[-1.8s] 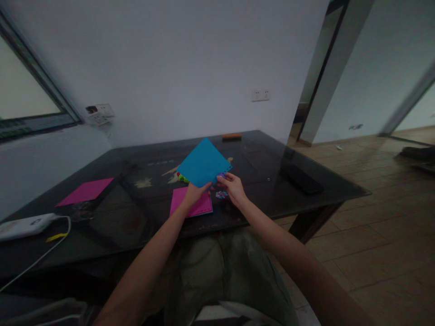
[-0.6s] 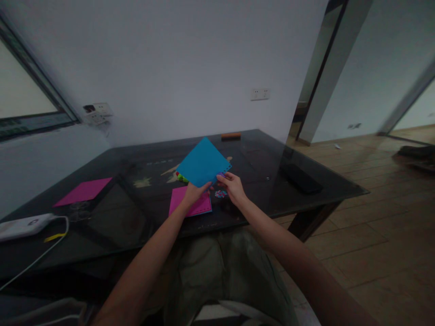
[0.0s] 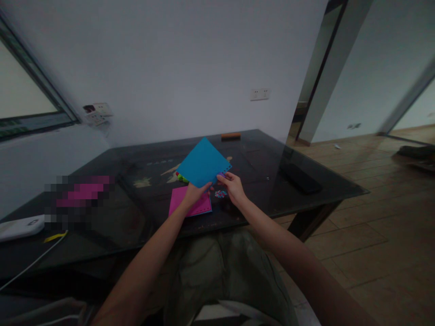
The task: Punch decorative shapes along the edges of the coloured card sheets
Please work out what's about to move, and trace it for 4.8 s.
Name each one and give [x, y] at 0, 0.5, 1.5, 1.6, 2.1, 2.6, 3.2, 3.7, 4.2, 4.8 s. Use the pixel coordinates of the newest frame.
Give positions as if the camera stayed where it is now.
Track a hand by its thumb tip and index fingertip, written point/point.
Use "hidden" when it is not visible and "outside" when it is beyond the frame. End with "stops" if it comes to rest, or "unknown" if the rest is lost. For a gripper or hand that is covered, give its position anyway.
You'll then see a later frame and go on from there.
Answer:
purple craft punch: [220, 177] [221, 177] [221, 177] [221, 177] [220, 178] [224, 178] [223, 185] [227, 180] [230, 177] [244, 165]
left hand: [212, 183]/[210, 183] [212, 183]/[210, 183] [212, 182]/[210, 183] [211, 182]/[210, 183] [208, 180]/[208, 180] [206, 179]/[205, 181] [206, 178]/[206, 181] [206, 179]/[204, 178] [205, 179]/[202, 181] [204, 178]/[200, 182]
right hand: [217, 177]/[219, 176] [217, 177]/[220, 176] [218, 177]/[220, 175] [218, 177]/[220, 175] [217, 178]/[219, 175] [226, 172]/[221, 180] [219, 181]/[220, 188] [223, 178]/[222, 178] [224, 182]/[225, 175] [241, 167]/[242, 164]

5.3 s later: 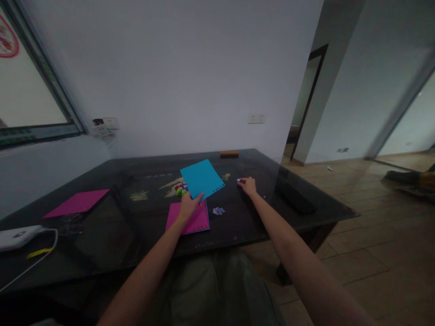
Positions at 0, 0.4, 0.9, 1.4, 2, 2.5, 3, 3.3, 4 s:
blue card sheet: [202, 178] [197, 178] [205, 181] [206, 182] [215, 186] [217, 186] [237, 186] [257, 200] [256, 204]
left hand: [202, 194]/[199, 196] [197, 190]/[196, 194] [202, 193]/[200, 195] [203, 194]/[201, 196] [209, 199]/[208, 197] [203, 192]/[202, 194] [223, 190]/[223, 190] [243, 203]/[244, 202] [246, 211]/[246, 204]
right hand: [238, 182]/[239, 180] [240, 183]/[240, 179] [241, 183]/[242, 180] [245, 180]/[247, 177] [227, 188]/[228, 187] [230, 186]/[231, 187] [252, 186]/[251, 183] [269, 199]/[267, 194] [270, 201]/[267, 197]

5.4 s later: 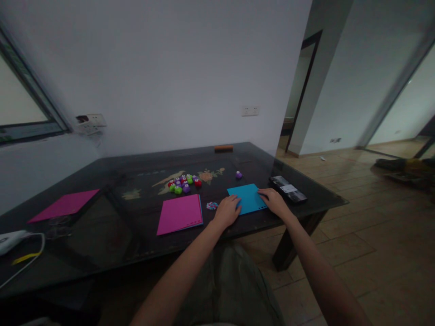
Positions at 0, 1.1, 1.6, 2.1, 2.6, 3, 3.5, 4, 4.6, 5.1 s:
pink card sheet with punched edge: [180, 214] [180, 214] [180, 214] [180, 214] [180, 214] [181, 212] [180, 211] [178, 207] [181, 186] [181, 185]
left hand: [241, 207]/[241, 199] [242, 207]/[242, 199] [239, 201]/[242, 195] [169, 195]/[172, 192] [178, 205]/[176, 198] [178, 205]/[177, 197] [174, 197]/[173, 196] [168, 192]/[167, 194] [172, 195]/[173, 194] [173, 195]/[173, 197]
right hand: [261, 196]/[257, 192] [262, 196]/[257, 192] [262, 190]/[258, 187] [202, 195]/[200, 191] [191, 206]/[194, 195] [191, 206]/[193, 192] [192, 206]/[193, 193] [190, 196]/[195, 196] [194, 188]/[195, 189] [193, 194]/[194, 194]

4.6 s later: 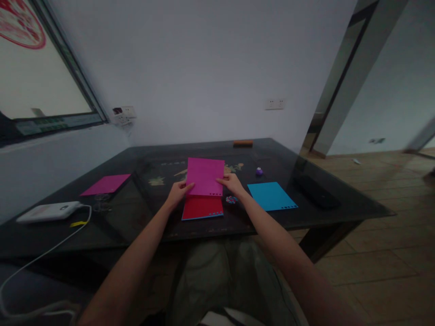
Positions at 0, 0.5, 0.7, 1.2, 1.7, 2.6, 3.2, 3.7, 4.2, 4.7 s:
pink card sheet with punched edge: [205, 177] [206, 175] [206, 175] [206, 176] [209, 173] [230, 164] [231, 166] [235, 163] [241, 160] [238, 158]
green craft punch: hidden hidden hidden hidden hidden [196, 180] [194, 178] [206, 172] [227, 181] [228, 180]
left hand: [195, 184]/[195, 184] [195, 185]/[195, 187] [195, 185]/[195, 187] [196, 186]/[196, 188] [189, 180]/[192, 185] [202, 181]/[197, 182] [198, 180]/[193, 179] [210, 174]/[204, 170] [227, 178]/[226, 177] [231, 184]/[228, 179]
right hand: [216, 180]/[216, 181] [214, 185]/[215, 186] [214, 186]/[216, 187] [214, 186]/[216, 187] [217, 183]/[217, 182] [232, 177]/[233, 176] [232, 178]/[233, 176] [234, 175]/[235, 175] [239, 172]/[240, 171] [238, 171]/[238, 170]

